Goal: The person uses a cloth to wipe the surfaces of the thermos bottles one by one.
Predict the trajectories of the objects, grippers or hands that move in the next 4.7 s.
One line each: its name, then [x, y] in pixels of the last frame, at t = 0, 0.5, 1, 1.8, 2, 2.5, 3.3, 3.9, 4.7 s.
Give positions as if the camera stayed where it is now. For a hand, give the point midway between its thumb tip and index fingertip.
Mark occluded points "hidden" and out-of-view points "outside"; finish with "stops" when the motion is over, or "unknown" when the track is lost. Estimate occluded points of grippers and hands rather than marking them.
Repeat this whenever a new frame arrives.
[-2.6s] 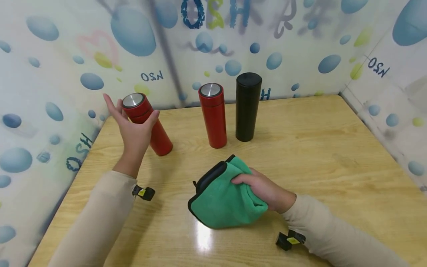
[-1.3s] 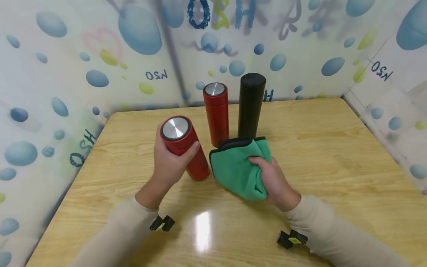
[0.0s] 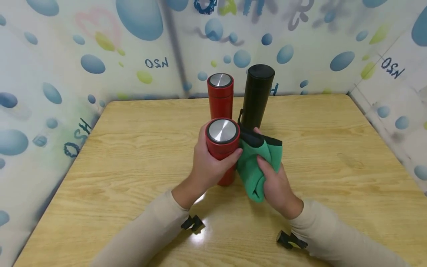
green cloth with black trim: [258, 162] [250, 168] [248, 170] [249, 169] [249, 169] [248, 172] stops
right hand: [250, 145] [232, 167] [233, 173] [234, 170] [234, 169] [232, 171] [231, 173] stops

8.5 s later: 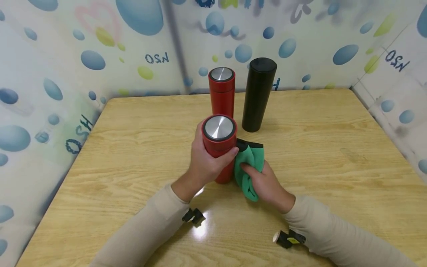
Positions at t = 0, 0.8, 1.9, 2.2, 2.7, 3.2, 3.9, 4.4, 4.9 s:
red thermos bottle with silver lid: [221, 150] [221, 149] [222, 150] [222, 149] [224, 151] [224, 151] [224, 150] [209, 150] [204, 157]
green cloth with black trim: [250, 166] [251, 166] [252, 165] [251, 165] [254, 165] [254, 165] [253, 166] [262, 155] [259, 156]
left hand: [223, 131] [223, 131] [216, 130] [216, 131] [218, 137] [218, 133] [226, 131] [230, 135] [232, 143]
right hand: [237, 163] [238, 161] [240, 164] [240, 163] [241, 164] [241, 163] [239, 160] [250, 152] [249, 144]

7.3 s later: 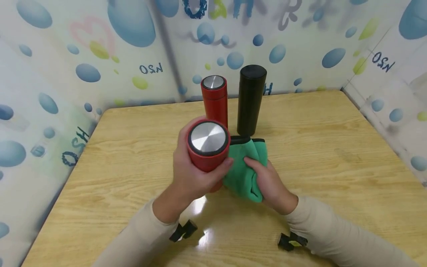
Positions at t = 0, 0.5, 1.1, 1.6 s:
red thermos bottle with silver lid: [209, 159] [192, 161] [190, 155] hidden
green cloth with black trim: [245, 168] [238, 177] [238, 175] hidden
left hand: [213, 136] [176, 149] [174, 143] unknown

